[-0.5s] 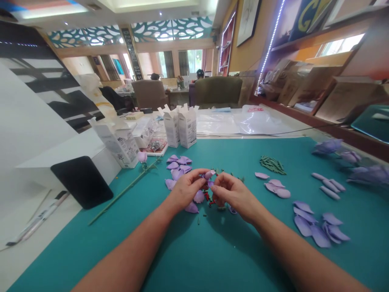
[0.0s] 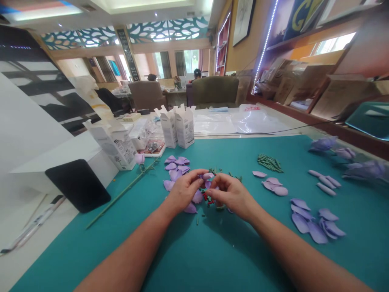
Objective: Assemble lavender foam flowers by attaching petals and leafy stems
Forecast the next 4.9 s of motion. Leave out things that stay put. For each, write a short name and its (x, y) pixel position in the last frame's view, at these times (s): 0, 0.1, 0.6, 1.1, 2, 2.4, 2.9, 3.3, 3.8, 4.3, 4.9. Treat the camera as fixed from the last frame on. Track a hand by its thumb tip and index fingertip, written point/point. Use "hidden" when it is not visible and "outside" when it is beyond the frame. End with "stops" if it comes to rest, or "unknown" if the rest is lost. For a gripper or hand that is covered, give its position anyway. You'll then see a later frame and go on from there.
small purple petal: hidden hidden hidden hidden (299, 201) (247, 173) (214, 169) (210, 171) stops
right hand: (205, 192)/(212, 190) (206, 192)/(212, 190) (205, 191)/(214, 189) (223, 176)/(226, 179) (305, 198)/(303, 201) (248, 170)/(247, 172) (215, 167)/(221, 171) (217, 169)/(218, 173) (214, 171)/(217, 175) stops

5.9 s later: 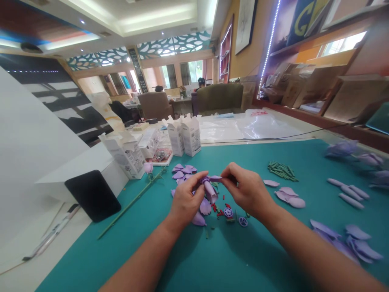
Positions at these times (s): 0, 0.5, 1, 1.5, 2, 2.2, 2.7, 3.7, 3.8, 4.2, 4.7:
lavender flower head: (209, 189) (211, 190) (209, 190) (209, 189) (210, 190) (210, 190) (210, 190) (211, 186) (211, 186) (208, 182) (207, 179)
small purple petal: (213, 197) (215, 198) (214, 200) (212, 199) (214, 200) (214, 200) (214, 200) (212, 195) (212, 194) (206, 187) (200, 179)
left hand: (204, 185)/(208, 173) (206, 187)/(212, 179) (212, 188)/(212, 181) (214, 187)/(212, 181) (213, 189)/(213, 181) (212, 189)/(212, 181) (213, 188)/(213, 181) (211, 187)/(214, 181) (211, 187)/(214, 181) (214, 190)/(211, 176) (213, 183)/(209, 175)
right hand: (222, 177)/(224, 183) (223, 178)/(224, 181) (220, 179)/(222, 180) (221, 175)/(223, 177) (222, 180)/(222, 184) (222, 180)/(222, 184) (222, 180)/(222, 185) (221, 183)/(211, 177) (221, 184)/(211, 179) (219, 184)/(214, 181) (212, 188)/(215, 181)

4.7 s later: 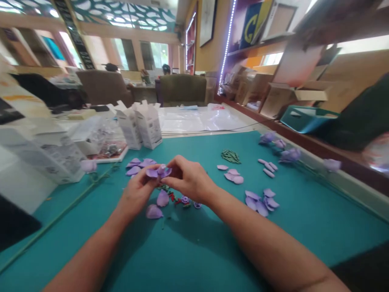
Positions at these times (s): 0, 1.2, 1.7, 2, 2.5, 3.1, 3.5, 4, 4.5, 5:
lavender flower head: (159, 172) (156, 174) (163, 179) (161, 179) (163, 181) (164, 182) (164, 181) (165, 181) (166, 182) (163, 179)
small purple petal: (152, 174) (150, 173) (154, 179) (152, 179) (151, 182) (153, 184) (152, 184) (153, 183) (155, 183) (154, 179)
small purple petal: (166, 173) (162, 176) (167, 184) (166, 184) (166, 188) (168, 190) (168, 191) (169, 190) (170, 190) (166, 185)
small purple petal: (269, 193) (269, 193) (214, 162) (157, 164) (160, 164) (158, 167) (158, 167) (158, 168) (156, 171) (151, 171)
left hand: (165, 175)/(163, 168) (167, 176)/(166, 170) (165, 181)/(168, 173) (163, 180)/(166, 170) (164, 180)/(166, 172) (164, 181)/(166, 173) stops
right hand: (163, 181)/(167, 173) (272, 192)/(272, 193) (220, 157)/(223, 160) (175, 162)/(185, 166) (179, 165)/(181, 170) (177, 167)/(180, 173) (176, 168)/(179, 174) (175, 168)/(179, 176) (172, 170)/(175, 178) (171, 171)/(166, 173)

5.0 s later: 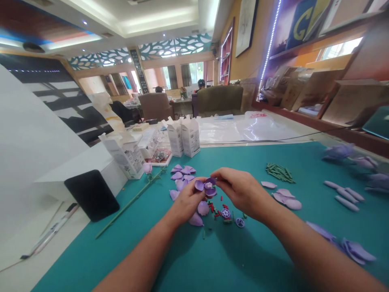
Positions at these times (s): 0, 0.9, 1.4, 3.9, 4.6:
lavender flower head: (208, 187) (206, 185) (208, 191) (195, 174) (193, 172)
left hand: (211, 189)/(212, 181) (208, 188)/(211, 182) (212, 195)/(214, 195) (197, 184)/(200, 179) (197, 183)/(199, 178)
right hand: (218, 180)/(211, 181) (211, 191)/(205, 182) (210, 202)/(198, 186) (268, 242)/(283, 241) (204, 208)/(206, 207)

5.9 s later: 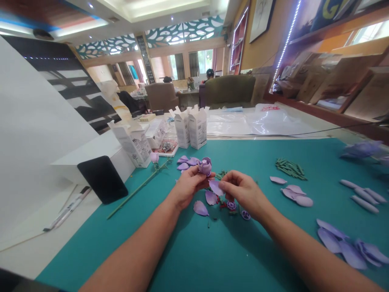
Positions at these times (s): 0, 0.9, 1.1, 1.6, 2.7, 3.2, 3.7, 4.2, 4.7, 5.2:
lavender flower head: (205, 166) (208, 168) (209, 168) (210, 170) (200, 165) (204, 167) (203, 169) (207, 170) (209, 173) (211, 175)
large lavender petal: (215, 187) (217, 183) (219, 183) (218, 185) (207, 180) (208, 183) (206, 185) (207, 187) (208, 189) (209, 191)
large lavender petal: (211, 198) (211, 198) (211, 198) (211, 198) (209, 197) (212, 197) (221, 186) (218, 184) stops
right hand: (218, 184)/(223, 186) (219, 181)/(224, 183) (220, 180)/(223, 181) (220, 181)/(223, 183) (216, 196)/(216, 195) (218, 194)/(214, 195) (226, 182)/(222, 183) (220, 182)/(219, 181) (220, 180)/(225, 179) (219, 181)/(224, 180)

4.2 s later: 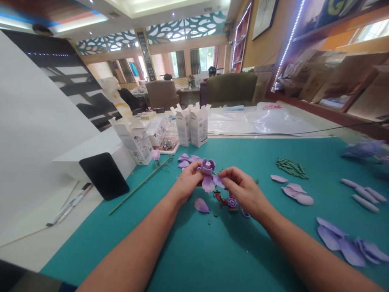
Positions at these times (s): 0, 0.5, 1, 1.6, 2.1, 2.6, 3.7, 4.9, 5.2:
lavender flower head: (208, 168) (210, 170) (212, 172) (215, 175) (216, 176) (211, 173) (201, 163) (203, 165) (204, 167)
large lavender petal: (219, 181) (219, 180) (219, 181) (221, 182) (222, 183) (218, 178) (207, 172) (209, 175) (208, 176)
large lavender petal: (202, 205) (202, 205) (202, 205) (202, 205) (202, 205) (202, 205) (201, 204) (213, 198) (220, 180)
right hand: (222, 179)/(220, 179) (221, 177)/(226, 176) (221, 179)/(225, 178) (221, 179)/(227, 179) (222, 180)/(227, 179) (220, 177)/(224, 178) (205, 203)/(198, 201) (209, 200)/(210, 201) (220, 181)/(221, 182)

